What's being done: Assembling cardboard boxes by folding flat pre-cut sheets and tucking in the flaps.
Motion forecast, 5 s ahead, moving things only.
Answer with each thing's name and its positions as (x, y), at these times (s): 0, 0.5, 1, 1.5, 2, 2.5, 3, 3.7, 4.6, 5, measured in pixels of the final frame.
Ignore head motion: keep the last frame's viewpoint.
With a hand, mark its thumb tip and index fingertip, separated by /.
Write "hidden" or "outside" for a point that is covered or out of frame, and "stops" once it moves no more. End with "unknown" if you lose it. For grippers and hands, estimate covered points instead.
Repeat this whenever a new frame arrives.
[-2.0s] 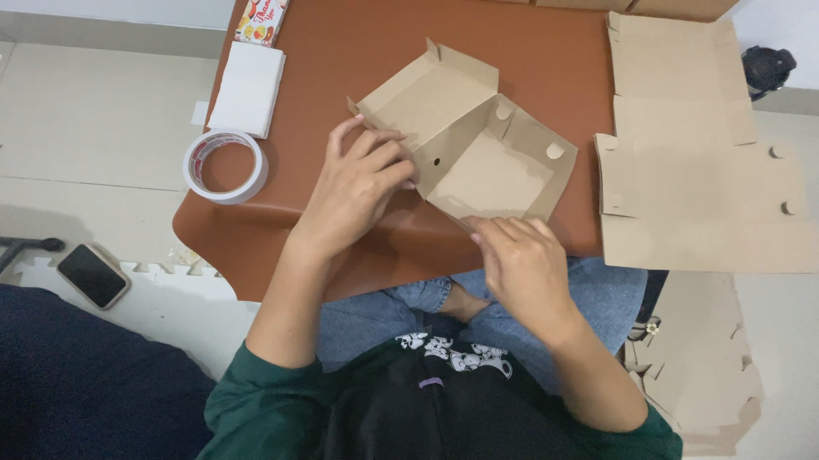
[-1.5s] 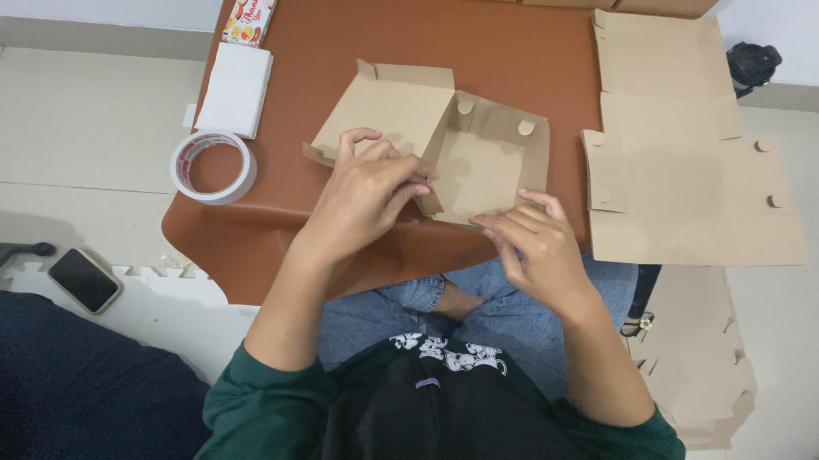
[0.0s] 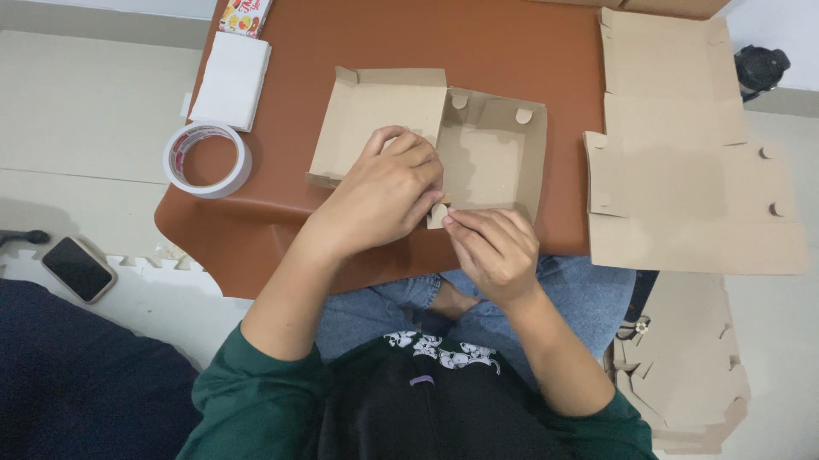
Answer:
brown cardboard box with hinged lid: (438, 143) (438, 143) (438, 142) (435, 137) (410, 141) (421, 142) (422, 141) (434, 148) (450, 147) (452, 145)
left hand: (436, 194)/(429, 190) (441, 192)/(432, 196) (446, 197)/(437, 198) (433, 212)/(430, 200) (442, 214)/(431, 195) (441, 200)/(435, 188) (349, 223)/(341, 219) (382, 225)/(372, 226) (387, 211)/(389, 214) (401, 242)/(393, 228)
right hand: (447, 215)/(451, 229) (447, 217)/(452, 228) (454, 204)/(458, 218) (457, 212)/(456, 210) (452, 184)/(436, 181) (456, 204)/(451, 205) (465, 200)/(453, 177) (397, 232)/(405, 246) (397, 222)/(402, 236) (402, 217)/(405, 233)

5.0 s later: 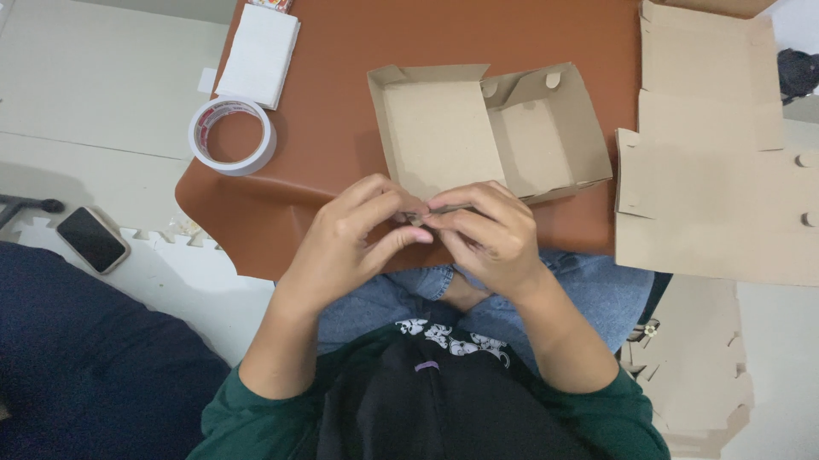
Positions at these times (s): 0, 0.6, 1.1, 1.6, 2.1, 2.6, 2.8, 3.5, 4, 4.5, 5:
brown cardboard box with hinged lid: (488, 135) (485, 131) (479, 115) (469, 136) (499, 165) (531, 135) (530, 131) (524, 127) (526, 125) (521, 120) (517, 115)
left hand: (428, 232)/(421, 217) (420, 215)/(427, 216) (426, 226)/(427, 218) (443, 230)/(432, 229) (418, 243)/(449, 226) (523, 229)/(522, 219) (528, 225)/(521, 229) (531, 233)/(524, 243) (533, 231)/(521, 245) (528, 218)/(516, 237) (543, 222)/(528, 232)
right hand: (430, 207)/(432, 223) (445, 197)/(434, 192) (443, 197)/(429, 197) (449, 233)/(444, 226) (623, 249)/(590, 256) (544, 252)/(553, 240) (559, 229)/(563, 220) (555, 227)/(547, 212) (549, 227)/(544, 220) (548, 227)/(541, 225) (552, 211)/(542, 208)

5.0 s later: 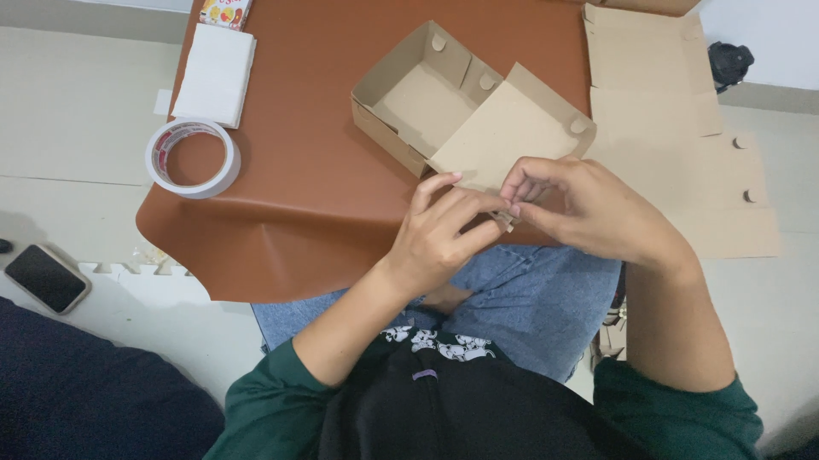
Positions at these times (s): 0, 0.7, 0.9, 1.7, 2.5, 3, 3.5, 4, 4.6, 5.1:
brown cardboard box with hinged lid: (473, 120) (474, 121) (471, 117) (437, 102) (427, 97) (427, 97) (427, 97) (421, 112) (430, 117) (430, 117)
white paper napkin: (215, 74) (215, 74) (215, 74) (215, 74) (205, 84) (207, 76) (270, 184) (411, 155) (414, 164) (418, 165)
left hand: (507, 220)/(494, 231) (515, 208)/(515, 189) (477, 181)/(479, 166) (431, 192)/(422, 173) (230, 185)/(162, 148) (228, 181)/(163, 145) (248, 187)/(244, 176) (365, 140)/(376, 113) (380, 151)/(389, 154) (379, 151)/(386, 152)
right hand: (515, 209)/(505, 207) (524, 228)/(526, 199) (542, 205)/(529, 192) (455, 200)/(464, 192) (238, 131)/(219, 126) (230, 121)/(228, 124) (339, 182)/(333, 177) (433, 167)/(435, 174) (435, 190)/(438, 175) (436, 175)/(446, 177)

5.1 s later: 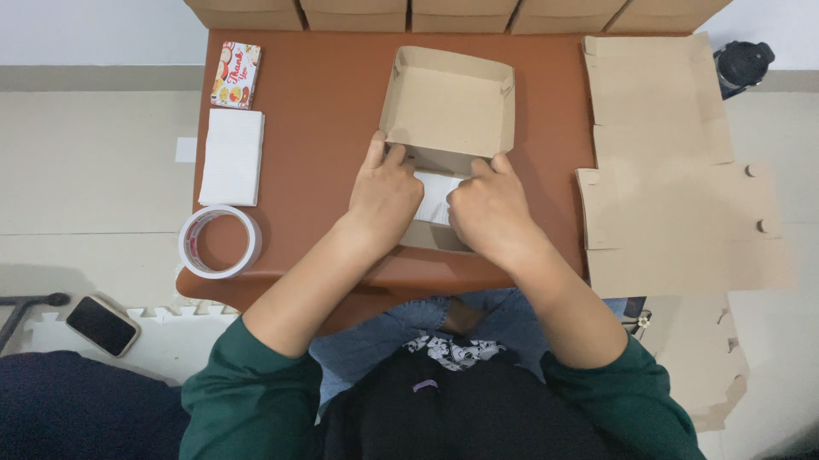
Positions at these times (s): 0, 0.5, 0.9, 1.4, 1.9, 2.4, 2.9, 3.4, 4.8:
brown cardboard box with hinged lid: (447, 151) (442, 149) (439, 155) (432, 197) (433, 198) (428, 199) (435, 173) outside outside
left hand: (394, 187)/(401, 187) (384, 118)/(377, 121) (362, 153)/(367, 137) (360, 223)/(368, 183) (381, 251)/(383, 226) (385, 258)/(376, 232) (383, 223)/(375, 192) outside outside
right hand: (453, 207)/(464, 208) (511, 132)/(504, 133) (510, 153)/(503, 127) (511, 229)/(493, 185) (492, 243)/(483, 218) (487, 241)/(477, 226) (486, 230)/(487, 205) outside outside

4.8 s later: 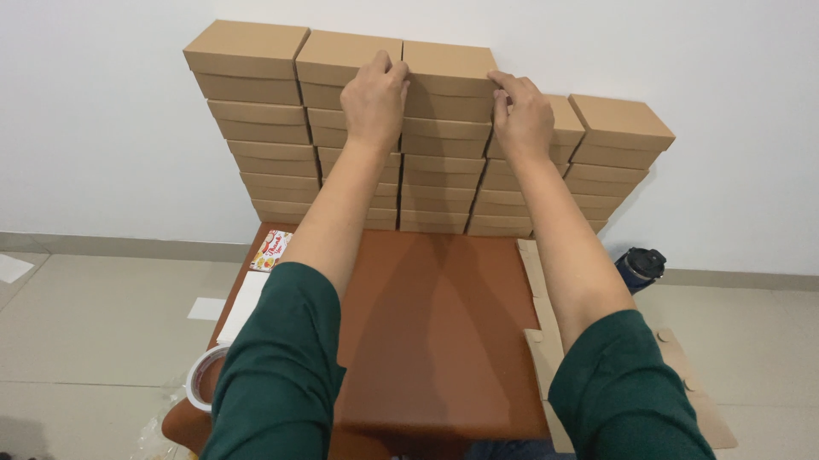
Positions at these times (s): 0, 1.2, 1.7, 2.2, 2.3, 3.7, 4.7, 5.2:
flat pre-cut cardboard sheet: (576, 364) (576, 364) (576, 364) (669, 339) (669, 339) (655, 356) (560, 287) (485, 299)
stack of flat cardboard sheets: (550, 358) (550, 358) (550, 358) (550, 358) (550, 358) (550, 358) (607, 357) (599, 343)
left hand: (399, 81)/(398, 76) (432, 349)/(432, 318) (562, 419)/(565, 372) (577, 429)/(586, 376) (580, 429)/(587, 376) (546, 385)/(600, 379) (479, 292)/(489, 282) (390, 310)/(397, 290)
right hand: (503, 96)/(492, 77) (442, 354)/(447, 321) (596, 409)/(593, 376) (641, 432)/(634, 404) (641, 431)/(635, 403) (684, 393)/(720, 362) (686, 396)/(692, 389) (691, 400)/(696, 388)

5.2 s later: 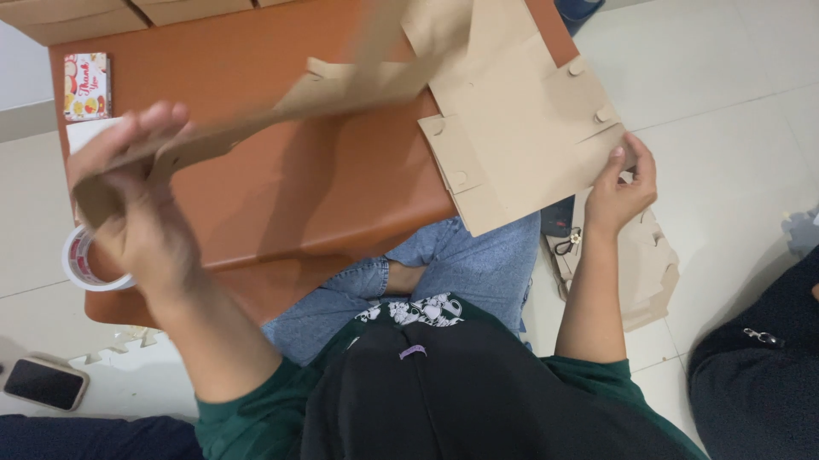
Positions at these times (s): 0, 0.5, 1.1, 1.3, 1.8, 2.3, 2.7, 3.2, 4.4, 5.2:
flat pre-cut cardboard sheet: (301, 100) (313, 188) (295, 208) (280, 209) (271, 201) (283, 184) (275, 186) (281, 180) (265, 180) (289, 203)
stack of flat cardboard sheets: (512, 112) (518, 101) (546, 99) (537, 87) (530, 121) (532, 115) (538, 122) stops
left hand: (116, 171)/(124, 130) (225, 293)/(244, 249) (237, 313)/(248, 287) (235, 328)/(258, 295) (220, 312)/(250, 299) (233, 295)/(257, 287) (247, 303)/(250, 300) (232, 262)/(177, 247) (244, 286)/(199, 246) (195, 272)/(183, 269)
right hand: (621, 152)/(629, 137) (631, 150)/(637, 153) (661, 146)/(672, 134) (641, 147)/(670, 129) (475, 235)/(472, 205) (476, 225)/(473, 206) (389, 270)/(394, 213) (385, 218)/(369, 206) (339, 267)/(330, 204) (391, 214)/(399, 185)

